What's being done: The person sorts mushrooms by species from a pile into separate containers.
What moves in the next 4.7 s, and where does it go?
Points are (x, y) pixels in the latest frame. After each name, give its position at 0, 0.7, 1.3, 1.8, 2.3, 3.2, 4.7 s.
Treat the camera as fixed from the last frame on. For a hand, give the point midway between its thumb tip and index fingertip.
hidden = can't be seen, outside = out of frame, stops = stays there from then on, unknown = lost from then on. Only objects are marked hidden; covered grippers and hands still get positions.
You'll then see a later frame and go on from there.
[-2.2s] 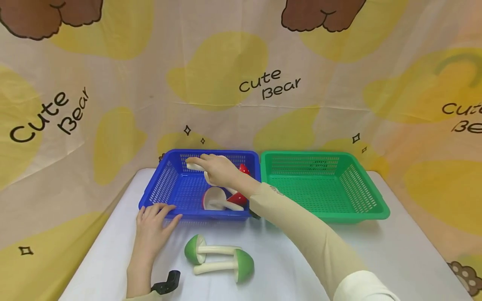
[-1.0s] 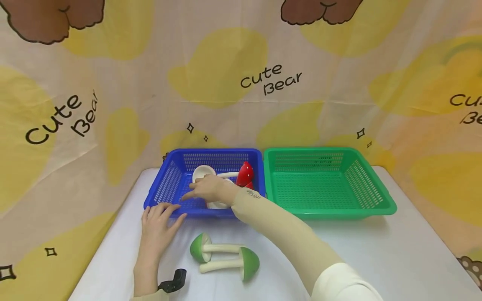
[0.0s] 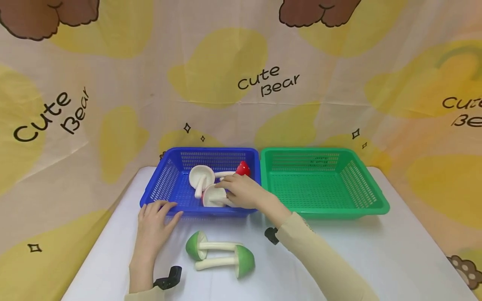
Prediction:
green-capped toy mushroom: (231, 262) (231, 262) (231, 262) (231, 262) (231, 262) (231, 261) (260, 243)
left hand: (175, 211) (174, 209) (195, 211) (216, 232) (225, 257) (225, 265) (251, 244)
right hand: (219, 191) (260, 197) (302, 202) (330, 205) (345, 208) (345, 213) (345, 213)

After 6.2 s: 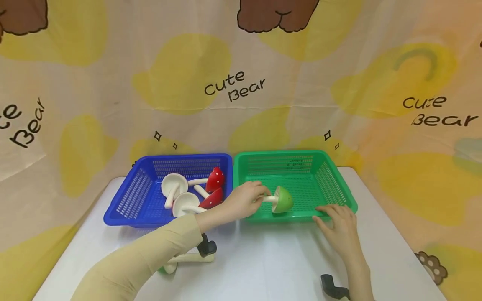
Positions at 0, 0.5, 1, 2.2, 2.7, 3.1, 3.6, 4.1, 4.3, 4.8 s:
left hand: (264, 198) (269, 196) (267, 201) (265, 194) (252, 199) (241, 216) (222, 234) (209, 253) (205, 256) (197, 258)

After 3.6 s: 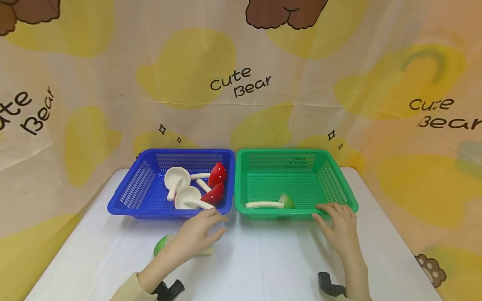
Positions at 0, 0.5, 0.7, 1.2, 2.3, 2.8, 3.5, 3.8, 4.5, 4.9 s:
green-capped toy mushroom: (177, 249) (177, 249) (177, 249) (177, 249) (199, 236) (221, 229) (245, 200) (254, 189) (265, 184) (263, 188)
left hand: (224, 228) (210, 247) (206, 249) (198, 251) (219, 243) (240, 236) (262, 204) (271, 193) (281, 183) (278, 187)

